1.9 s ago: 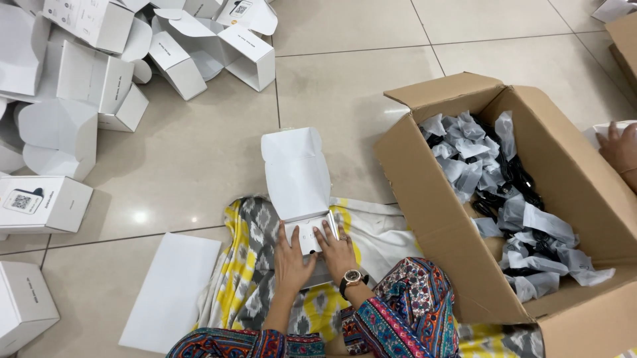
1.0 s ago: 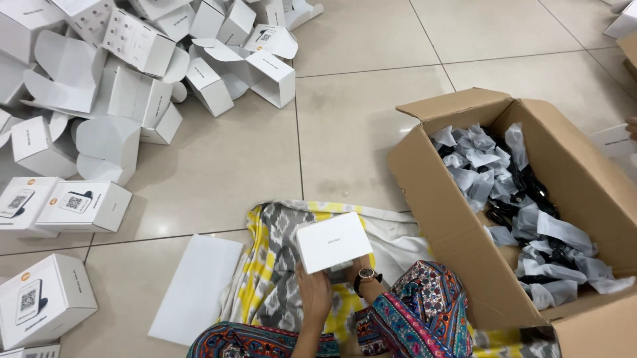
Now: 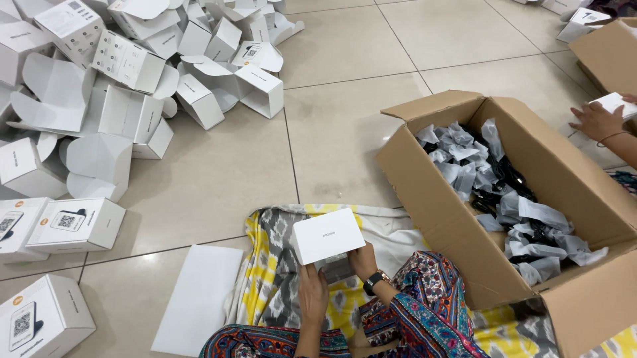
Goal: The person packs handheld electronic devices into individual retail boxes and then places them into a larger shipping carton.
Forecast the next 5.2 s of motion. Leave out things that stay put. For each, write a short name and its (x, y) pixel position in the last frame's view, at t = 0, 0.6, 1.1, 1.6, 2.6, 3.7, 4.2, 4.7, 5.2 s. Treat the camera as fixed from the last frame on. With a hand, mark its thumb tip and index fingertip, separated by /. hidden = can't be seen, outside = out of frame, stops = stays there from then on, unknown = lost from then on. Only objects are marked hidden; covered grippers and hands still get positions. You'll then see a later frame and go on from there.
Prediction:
white retail box with QR code picture: (328, 242) (331, 253) (321, 254) (324, 253) (325, 255) (326, 226) stops
left hand: (321, 271)/(312, 260) (320, 280)/(311, 266) (272, 271)/(277, 266) (329, 271)/(295, 253) (335, 279)/(304, 269) (327, 244)/(302, 239) (308, 220)/(295, 226) (304, 237)/(296, 232) (303, 242)/(295, 234)
right hand: (350, 246)/(349, 242) (347, 256)/(348, 247) (357, 222)/(349, 221) (336, 252)/(345, 233) (341, 262)/(348, 258) (354, 229)/(355, 220) (347, 202)/(352, 210) (348, 217)/(346, 205) (349, 221)/(346, 206)

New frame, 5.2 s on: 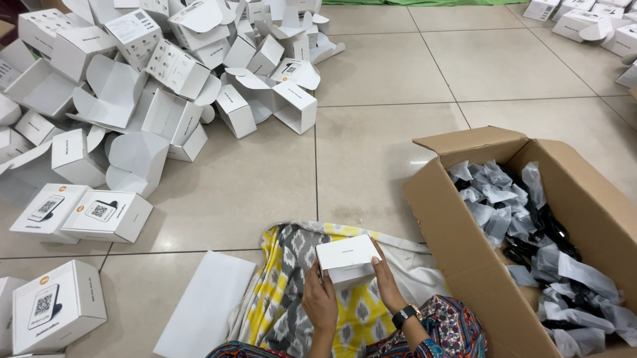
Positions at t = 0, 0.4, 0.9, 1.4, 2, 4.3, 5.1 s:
white retail box with QR code picture: (348, 261) (350, 264) (352, 269) (354, 276) (354, 307) hidden hidden
left hand: (324, 271)/(317, 262) (327, 280)/(317, 267) (329, 287)/(319, 272) (324, 296)/(316, 276) (314, 292)/(333, 293) (438, 347)/(438, 341) (209, 324)/(193, 321)
right hand: (374, 257)/(372, 239) (377, 266)/(376, 245) (378, 274)/(377, 250) (381, 283)/(384, 262) (375, 300)/(367, 306) outside (259, 333)/(253, 314)

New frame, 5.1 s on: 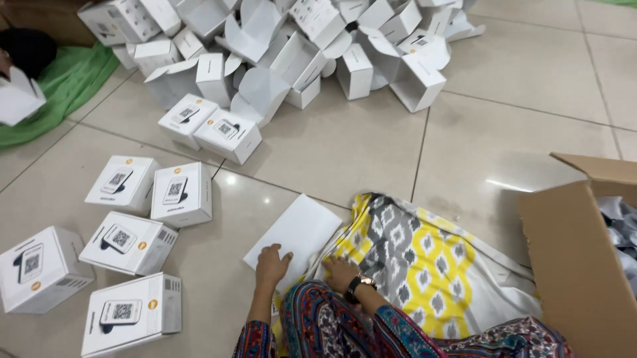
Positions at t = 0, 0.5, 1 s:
white retail box with QR code picture: (130, 314) (149, 306) (251, 232)
flat white sheet: (295, 237) (295, 237) (340, 236)
left hand: (290, 254)/(277, 246) (206, 293)/(151, 289) (277, 232)/(257, 231)
right hand: (326, 280)/(323, 262) (316, 278)/(318, 263) (344, 268)/(354, 260)

